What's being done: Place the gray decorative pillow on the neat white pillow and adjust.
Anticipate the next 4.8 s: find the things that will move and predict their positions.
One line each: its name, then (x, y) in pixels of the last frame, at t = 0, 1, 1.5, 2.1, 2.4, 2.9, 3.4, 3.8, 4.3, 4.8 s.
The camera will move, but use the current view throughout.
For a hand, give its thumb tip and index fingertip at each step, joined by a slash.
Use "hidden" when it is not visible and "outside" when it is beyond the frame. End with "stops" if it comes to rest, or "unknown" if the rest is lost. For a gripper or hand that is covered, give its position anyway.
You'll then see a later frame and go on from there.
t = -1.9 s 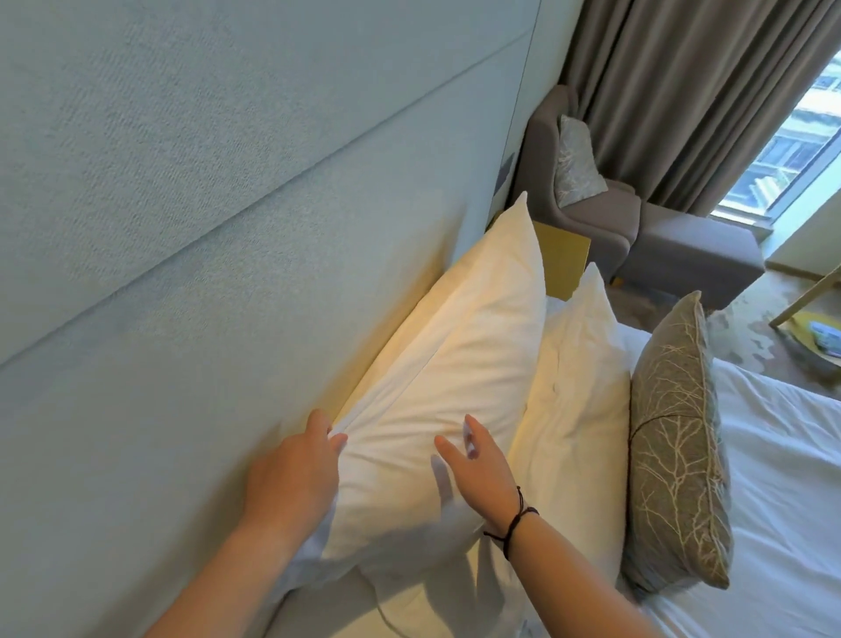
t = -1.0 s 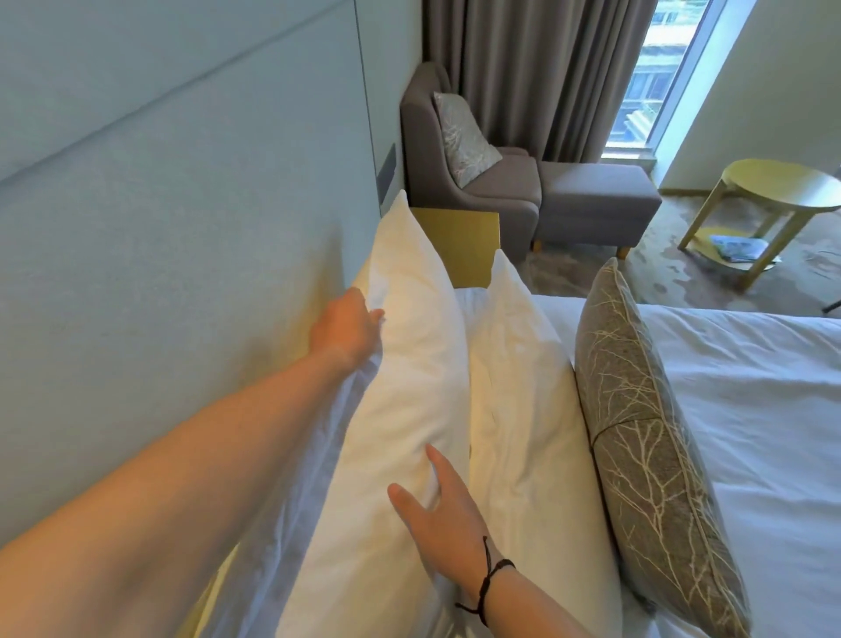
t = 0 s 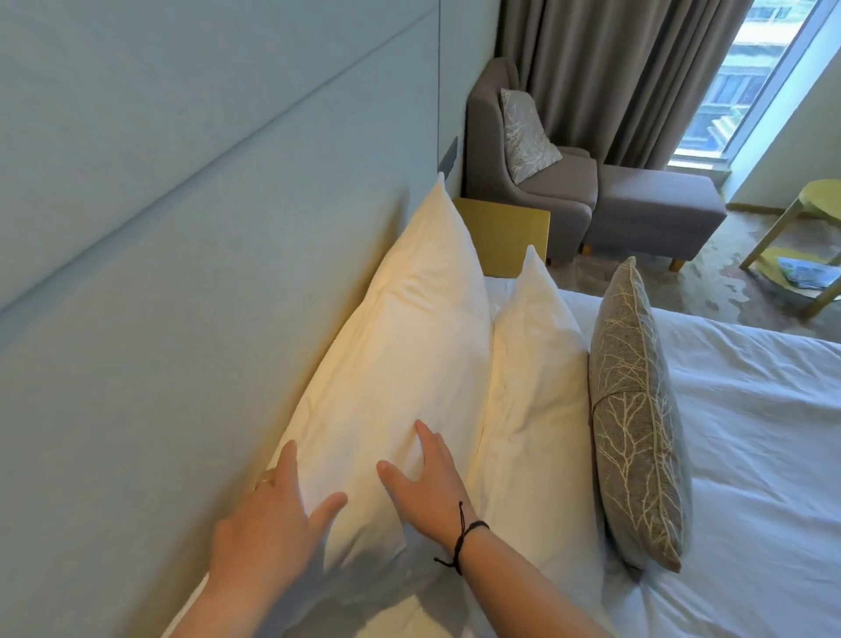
large white pillow: (394, 395) (396, 396) (392, 392) (358, 388) stops
smaller white pillow: (539, 428) (539, 428) (539, 428) (539, 428) (525, 439) (533, 452) (529, 469) (524, 472) (541, 436) (540, 423)
left hand: (344, 490)/(293, 440) (254, 565)/(202, 615) (243, 507)/(244, 502) (368, 557)/(372, 541) (514, 582)/(487, 572) (515, 548)/(506, 582) (456, 598)/(441, 620) (409, 615)/outside (527, 402)/(525, 404) (539, 321)/(525, 326)
right hand: (380, 460)/(419, 417) (348, 565)/(380, 483) (343, 539)/(374, 469) (465, 553)/(491, 501) (526, 591)/(551, 550) (544, 555)/(580, 531) (516, 583)/(554, 542) (479, 570)/(512, 516) (517, 469)/(535, 439) (522, 464)/(543, 432)

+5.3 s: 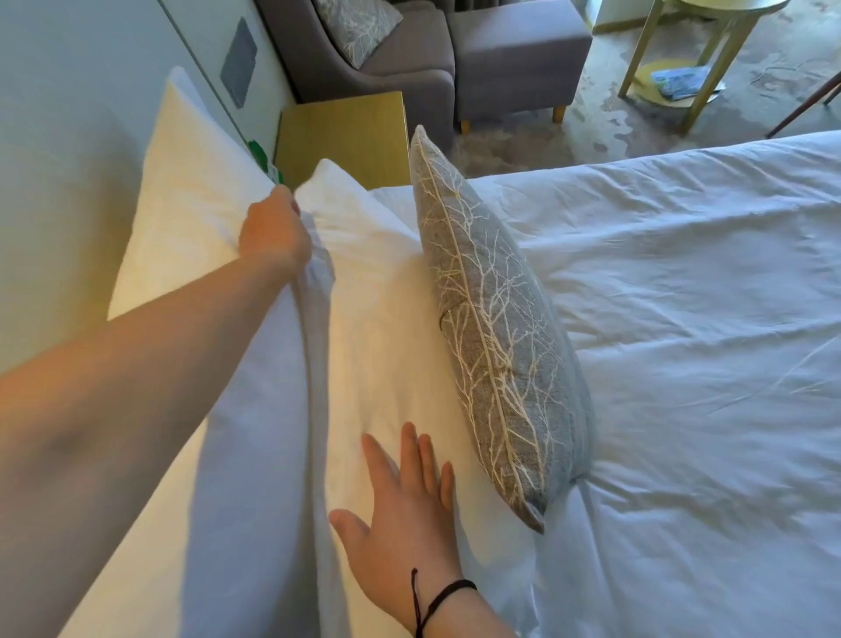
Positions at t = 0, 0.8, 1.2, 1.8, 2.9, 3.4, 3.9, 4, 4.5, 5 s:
large white pillow: (204, 362) (204, 362) (204, 362) (204, 362) (204, 362) (204, 362) (204, 362) (204, 362) (204, 362) (242, 374)
smaller white pillow: (381, 375) (422, 548) (422, 548) (422, 548) (422, 548) (340, 500) (334, 526) (338, 535) (347, 537) (347, 537)
gray branch-patterned pillow: (499, 329) (502, 316) (525, 361) (523, 375) (455, 371) (467, 361) (470, 355) (466, 358) (478, 372) (483, 423)
left hand: (292, 221)/(289, 211) (408, 460)/(376, 429) (411, 514)/(378, 475) (525, 498)/(493, 523) (401, 485)/(362, 542) outside/(289, 636) outside outside outside outside
right hand: (340, 506)/(369, 430) (562, 457)/(556, 441) (516, 543)/(525, 551) (570, 528)/(559, 502) (469, 394)/(489, 375) (375, 504)/(471, 403) (401, 518)/(464, 413) (400, 520)/(465, 414) (397, 545)/(468, 427) outside/(469, 568)

